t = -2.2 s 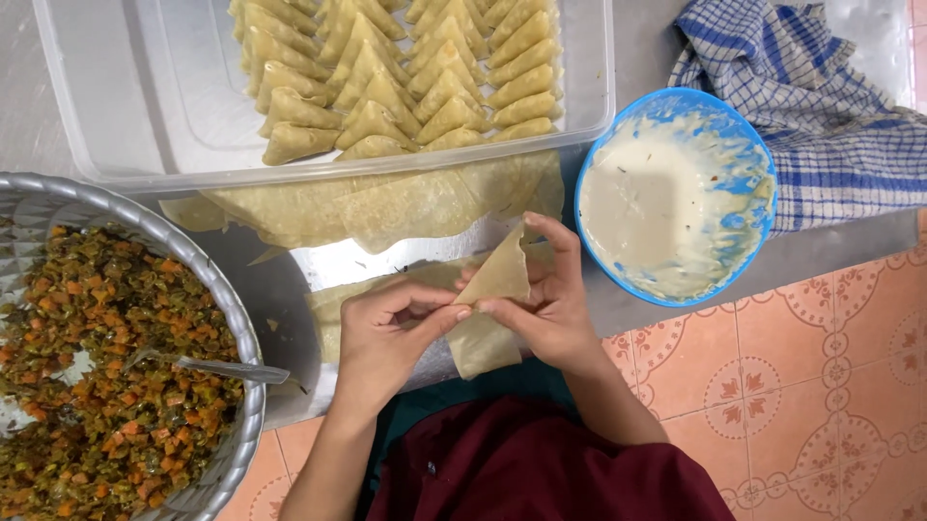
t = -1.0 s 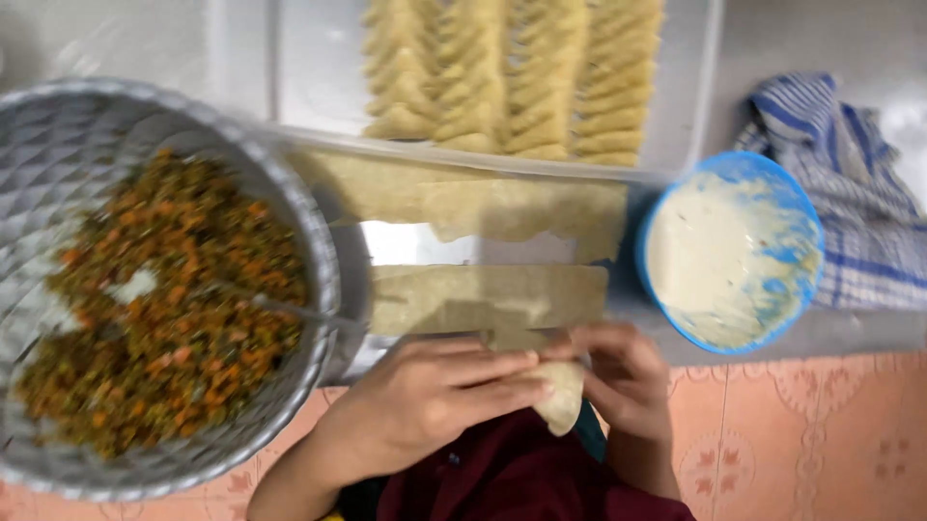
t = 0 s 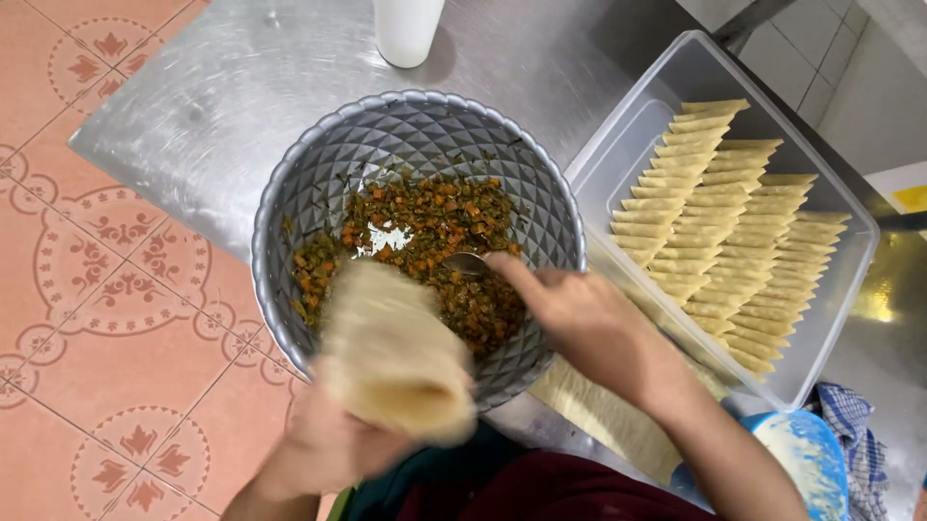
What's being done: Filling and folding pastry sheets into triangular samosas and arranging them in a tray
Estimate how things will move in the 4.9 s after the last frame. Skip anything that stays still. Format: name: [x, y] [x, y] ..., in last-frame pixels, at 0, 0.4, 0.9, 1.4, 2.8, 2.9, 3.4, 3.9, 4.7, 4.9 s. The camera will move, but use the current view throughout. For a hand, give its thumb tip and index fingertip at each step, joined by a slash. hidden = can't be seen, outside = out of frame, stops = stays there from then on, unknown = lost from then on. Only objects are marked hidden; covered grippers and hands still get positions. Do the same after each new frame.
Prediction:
pastry sheet folded into a samosa: [391, 355] [308, 272] [320, 283] [341, 271] [424, 306] [421, 307] [385, 276] [523, 375] [748, 452] [749, 463]
metal spoon: [485, 265] [405, 219] [487, 292] [504, 288] [555, 255] [518, 288] [526, 289] [491, 305] stops
left hand: [444, 416]/[444, 367] [373, 305]/[345, 257] [383, 305]/[356, 269] [382, 297]/[360, 271] [445, 328]/[433, 295] [428, 322]/[421, 293] [437, 314]/[403, 260] [556, 399]/[559, 380] outside/[826, 510] [809, 494]/[815, 463]
right hand: [568, 308]/[497, 258] [448, 219]/[437, 225] [535, 296]/[516, 288] [554, 293]/[540, 295] [601, 310]/[613, 298] [565, 316]/[568, 304] [579, 356]/[571, 351] [581, 431]/[585, 364] [715, 483]/[701, 439] [702, 486]/[696, 447]

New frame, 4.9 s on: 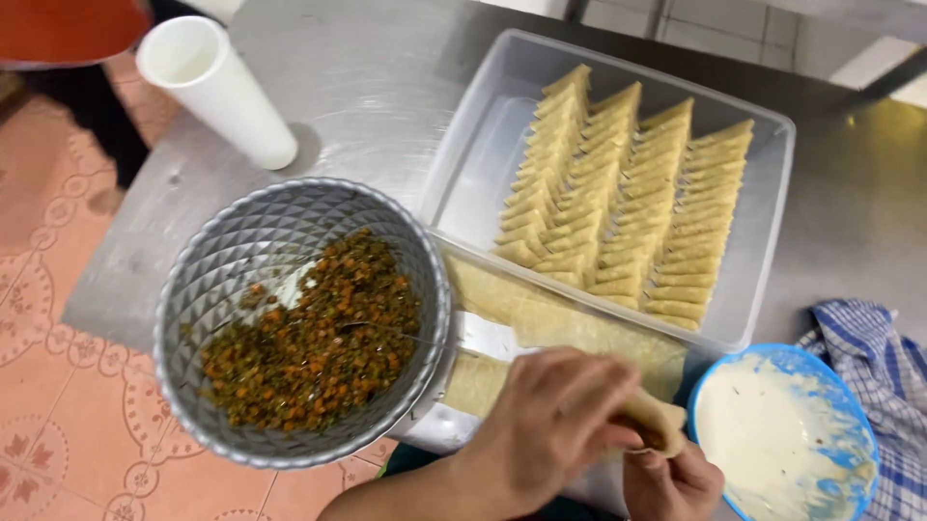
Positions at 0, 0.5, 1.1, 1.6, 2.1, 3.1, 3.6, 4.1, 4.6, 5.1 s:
pastry sheet folded into a samosa: [652, 420] [617, 378] [598, 372] [594, 373] [584, 376] [585, 440] [583, 471] [593, 396] [590, 478] [567, 404]
left hand: [649, 438]/[649, 403] [614, 403]/[639, 391] [607, 383]/[621, 389] [603, 430]/[596, 399] [582, 390]/[590, 378] [560, 446]/[566, 400] [575, 498]/[602, 459] [597, 427]/[596, 390] [604, 502]/[618, 435] [570, 435]/[572, 394]
right hand: [648, 457]/[645, 417] [610, 432]/[620, 395] [616, 408]/[633, 392] [615, 419]/[643, 367] [595, 420]/[640, 379] [587, 453]/[639, 407] [611, 494]/[649, 439] outside/[897, 506] [681, 442]/[589, 438] [569, 479]/[572, 442]

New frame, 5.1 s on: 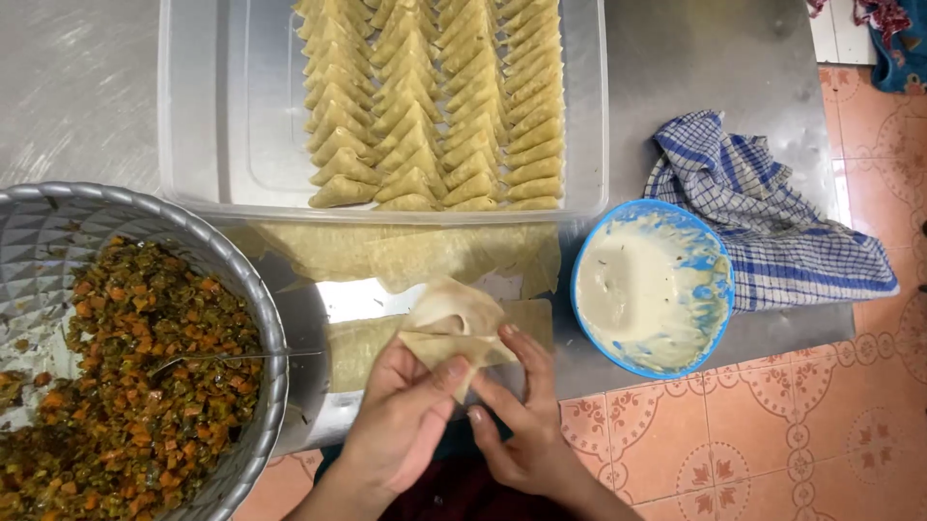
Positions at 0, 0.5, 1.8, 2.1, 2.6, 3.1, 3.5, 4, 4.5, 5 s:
pastry sheet folded into a samosa: [456, 336] [460, 353] [457, 349] [450, 359] [455, 331] [494, 311] [406, 179] [338, 204] [330, 205] [341, 201]
left hand: [467, 369]/[458, 322] [472, 409]/[470, 342] [465, 362]/[479, 363] [467, 366]/[489, 378] [471, 321]/[463, 280] [436, 313]/[425, 276] [414, 318]/[426, 300] [411, 324]/[422, 310] [406, 321]/[419, 308] [423, 325]/[436, 315]
right hand: [483, 406]/[474, 371] [524, 387]/[541, 318] [526, 336]/[514, 295] [507, 362]/[481, 292] [499, 355]/[508, 317] [483, 310]/[507, 276] [403, 193]/[397, 125] [331, 196]/[296, 147] [327, 177]/[297, 157] [503, 335]/[484, 288]

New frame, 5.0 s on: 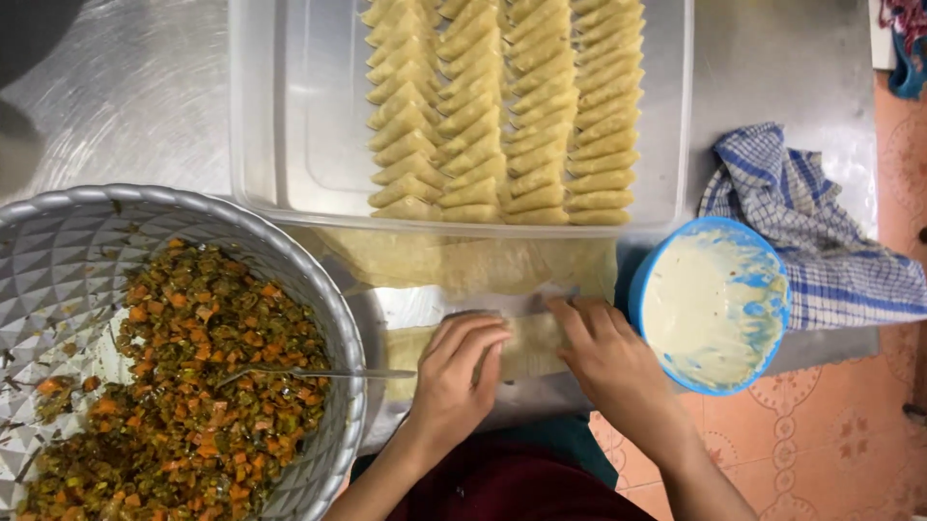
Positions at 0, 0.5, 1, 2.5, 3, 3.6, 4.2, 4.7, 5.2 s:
thin pastry strip: [521, 347] [515, 370] [502, 367] [484, 353] [487, 340] [493, 360] [441, 397] [502, 369] [491, 376]
left hand: [496, 343]/[509, 332] [575, 418]/[551, 373] [572, 416]/[548, 364] [532, 388]/[538, 355] [546, 372]/[534, 371] [485, 354]/[476, 357] [471, 367]/[482, 369] [614, 486]/[596, 484] [502, 378]/[509, 353]
right hand: [564, 350]/[549, 303] [561, 388]/[559, 361] [537, 378]/[549, 344] [536, 377]/[545, 351] [538, 370]/[545, 337] [572, 348]/[569, 343] [455, 353]/[493, 300] [588, 386]/[514, 307] [510, 419]/[524, 350]

